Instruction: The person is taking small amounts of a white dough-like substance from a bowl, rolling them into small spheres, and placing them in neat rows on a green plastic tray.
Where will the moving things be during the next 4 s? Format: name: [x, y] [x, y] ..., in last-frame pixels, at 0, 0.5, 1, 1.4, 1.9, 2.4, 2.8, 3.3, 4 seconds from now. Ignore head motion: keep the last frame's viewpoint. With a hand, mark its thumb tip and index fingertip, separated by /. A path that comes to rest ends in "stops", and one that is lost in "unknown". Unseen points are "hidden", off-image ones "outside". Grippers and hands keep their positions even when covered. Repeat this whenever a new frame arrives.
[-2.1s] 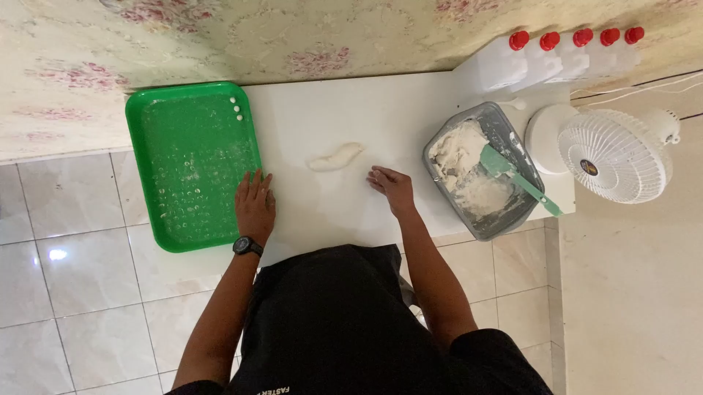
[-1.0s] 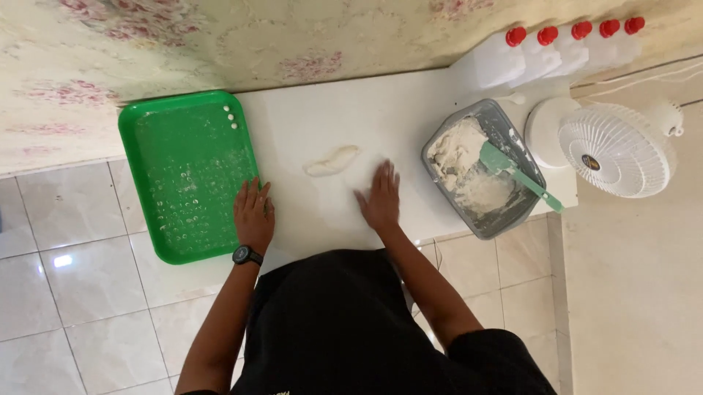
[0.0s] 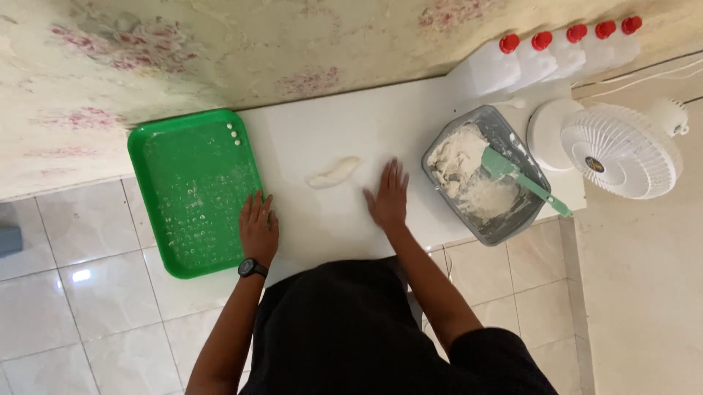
right hand: [363, 188]/[387, 163] [372, 193]/[393, 168] [365, 191]/[382, 165] [362, 193]/[380, 166] [359, 192]/[376, 164] [357, 190]/[377, 161] [347, 185]/[365, 158] [389, 150]/[388, 133] [376, 183]/[374, 178]

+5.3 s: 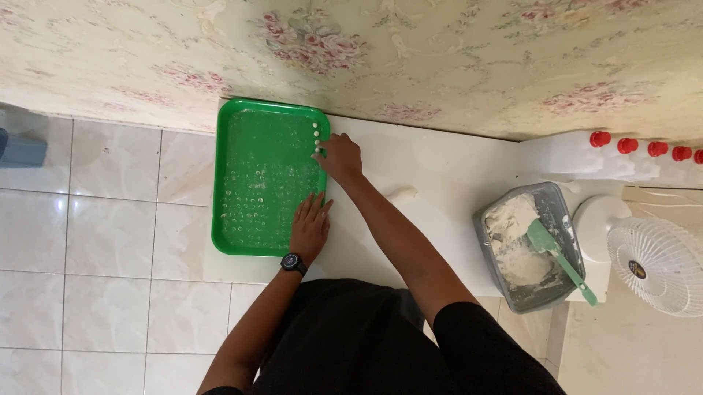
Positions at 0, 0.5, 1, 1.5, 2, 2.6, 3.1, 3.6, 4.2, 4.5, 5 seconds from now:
small white dough ball: hidden hidden hidden hidden hidden [431, 200] [442, 199] [422, 228] [416, 235] [408, 234] hidden
left hand: [325, 215]/[333, 200] [326, 215]/[333, 201] [326, 214]/[334, 200] [331, 217]/[336, 203] [331, 217]/[336, 204] [331, 218]/[337, 205] [336, 218]/[340, 206] [420, 233]/[425, 224] [411, 236]/[416, 231] [408, 234]/[406, 227] [334, 218]/[322, 197]
right hand: [317, 155]/[319, 149] [320, 149]/[320, 148] [432, 185]/[431, 178] [426, 200]/[425, 197] [431, 200]/[430, 193] [432, 200]/[432, 194] [441, 198]/[440, 196] [422, 231]/[416, 228] [422, 235]/[415, 232] [417, 238]/[414, 232] [416, 244]/[417, 231]

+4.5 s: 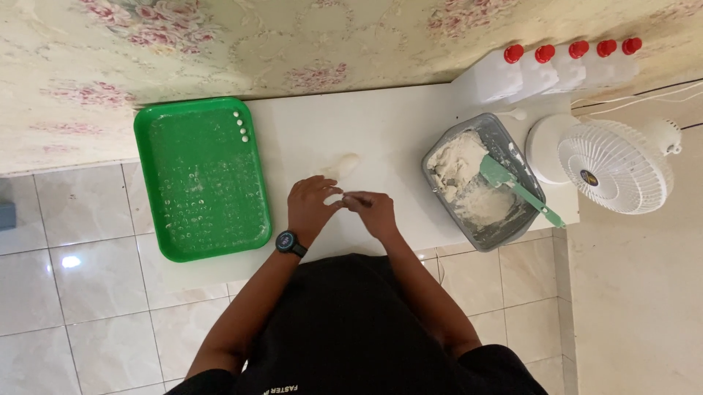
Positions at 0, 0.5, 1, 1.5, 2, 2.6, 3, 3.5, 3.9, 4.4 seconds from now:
left hand: [344, 199]/[340, 192] [268, 201]/[248, 181] [267, 200]/[251, 181] [267, 198]/[251, 179] [267, 197]/[254, 177] stops
right hand: [347, 199]/[346, 194] [365, 209]/[364, 196] [336, 195]/[354, 166] [343, 172]/[361, 147] [372, 152]/[387, 133] [351, 158]/[369, 135] [365, 153]/[387, 132] [366, 147]/[389, 127] [362, 169]/[385, 143] [361, 184]/[378, 159]

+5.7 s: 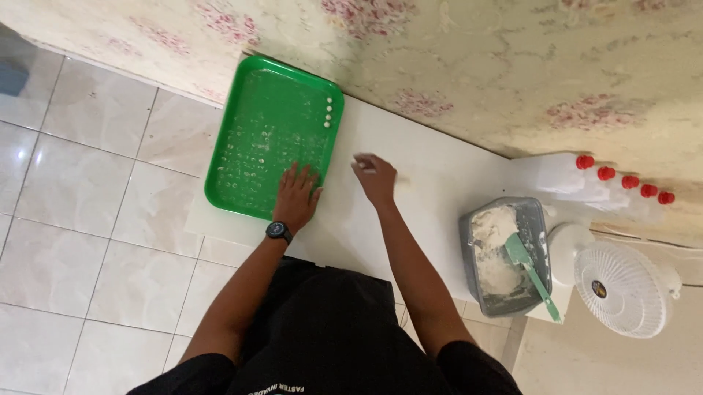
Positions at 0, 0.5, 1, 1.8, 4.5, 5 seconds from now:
small white dough ball: [357, 163] [324, 132] [326, 132] hidden [347, 185] [347, 185]
left hand: [321, 187]/[316, 175] [320, 186]/[315, 175] [322, 185]/[317, 175] [324, 185]/[320, 175] [375, 242]/[382, 232] [398, 200]/[403, 181]
right hand: [355, 164]/[358, 157] [326, 132]/[326, 130] [328, 132]/[329, 131] [332, 134]/[332, 137] unknown

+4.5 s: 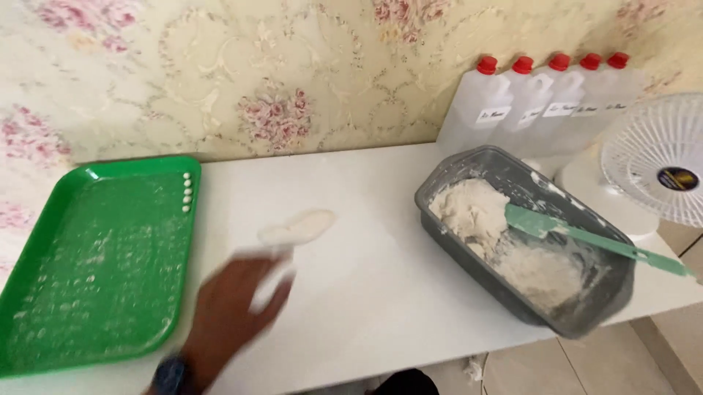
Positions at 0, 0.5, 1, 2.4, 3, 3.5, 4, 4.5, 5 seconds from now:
white dough log: [299, 229] [318, 195] [307, 194] [312, 188] [291, 206] [296, 198] [301, 189] [305, 181] [324, 184]
left hand: [286, 278]/[284, 250] [314, 208]/[310, 180] [305, 208]/[305, 179] [302, 201]/[308, 171] [267, 189]/[267, 210] [248, 181]/[249, 154] [221, 171]/[228, 136] [285, 192]/[292, 166] [319, 190]/[327, 163]

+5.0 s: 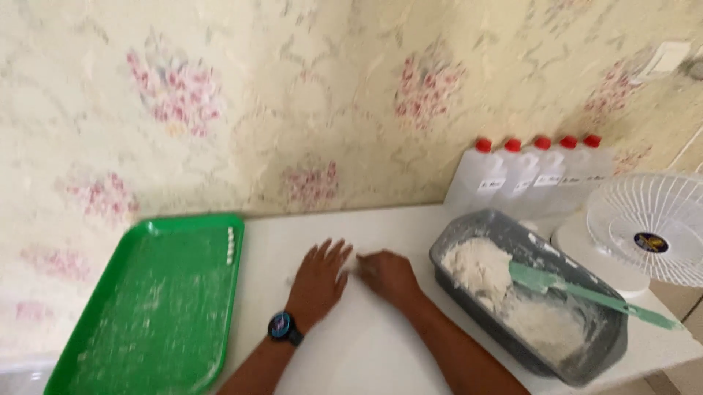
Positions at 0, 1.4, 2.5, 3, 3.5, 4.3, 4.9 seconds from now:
left hand: [346, 272]/[352, 249] [339, 276]/[343, 263] [335, 276]/[341, 261] [339, 268]/[343, 253] [332, 267]/[337, 256] [335, 264]/[339, 253] [327, 259]/[328, 248]
right hand: [363, 272]/[362, 266] [375, 253]/[372, 250] [374, 254]/[371, 251] [364, 261]/[362, 257] [371, 257]/[368, 254] [367, 260]/[363, 261] [362, 326]/[356, 308]

